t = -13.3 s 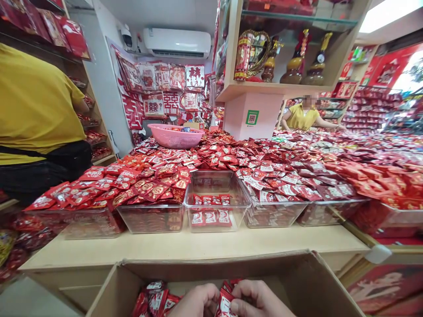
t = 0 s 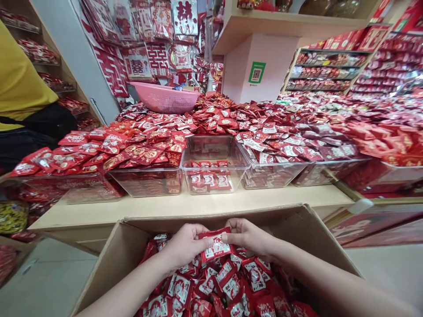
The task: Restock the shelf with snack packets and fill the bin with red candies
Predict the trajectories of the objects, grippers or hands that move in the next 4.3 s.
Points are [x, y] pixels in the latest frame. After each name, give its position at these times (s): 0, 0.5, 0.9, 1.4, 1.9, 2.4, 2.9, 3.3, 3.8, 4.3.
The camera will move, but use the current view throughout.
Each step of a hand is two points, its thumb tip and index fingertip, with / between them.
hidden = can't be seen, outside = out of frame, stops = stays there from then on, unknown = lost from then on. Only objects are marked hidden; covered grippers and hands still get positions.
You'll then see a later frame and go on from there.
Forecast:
flat red and white snack packet: [215, 246] [96, 200] [98, 206] [100, 211] stops
red and white candy packet: hidden hidden hidden hidden hidden [218, 236] [218, 242] [219, 242] [222, 234] [212, 162]
left hand: [216, 240]/[213, 242] [108, 201]/[101, 194] unknown
right hand: [221, 241]/[227, 237] [220, 258]/[226, 260] [228, 267]/[227, 268] [232, 264]/[227, 260] [229, 265]/[224, 256] [228, 227]/[226, 242] [225, 244]/[223, 239] [227, 231]/[230, 239] [227, 232]/[221, 228] [219, 169]/[215, 168]

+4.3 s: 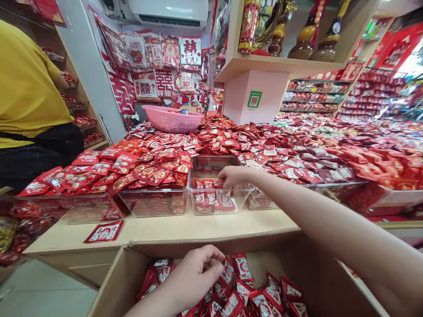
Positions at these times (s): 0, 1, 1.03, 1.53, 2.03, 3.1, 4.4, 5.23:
left hand: [223, 268]/[227, 264] [222, 272]/[228, 269] [222, 273]/[228, 270] [222, 274]/[229, 274] [224, 278]/[229, 277] [211, 312]/[214, 315] [231, 258]/[225, 232] [224, 242]/[240, 248]
right hand: [227, 190]/[223, 188] [212, 205]/[214, 202] [210, 205]/[211, 202] [206, 207]/[202, 206] [207, 206]/[199, 205] [235, 314]/[233, 310] [247, 255]/[239, 239] [239, 244]/[240, 246]

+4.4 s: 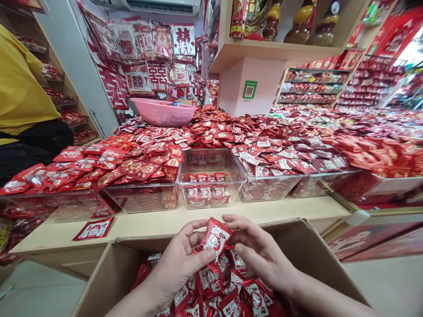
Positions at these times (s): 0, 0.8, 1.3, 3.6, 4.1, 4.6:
red and white candy packet: [214, 240] [218, 240] [215, 251] hidden hidden hidden
left hand: [217, 251]/[213, 225] [209, 235]/[227, 241] [208, 264]/[210, 221] unknown
right hand: [233, 248]/[225, 232] [225, 237]/[227, 238] [223, 251]/[225, 230] [197, 186]/[197, 185] [197, 184]/[198, 184] [192, 161]/[195, 163]

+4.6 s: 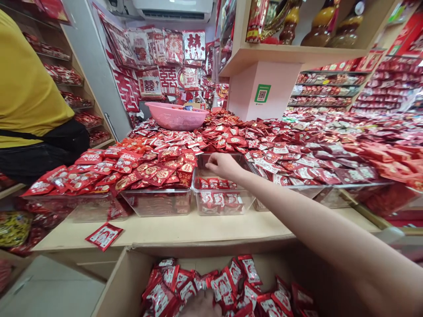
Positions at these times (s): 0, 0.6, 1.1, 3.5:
left hand: outside/[221, 310] [209, 289]/[215, 273] [239, 261]/[238, 275] [199, 289]/[206, 284]
right hand: [208, 165]/[210, 167] [225, 301]/[222, 271] [239, 278]/[237, 272] [219, 173]/[218, 172]

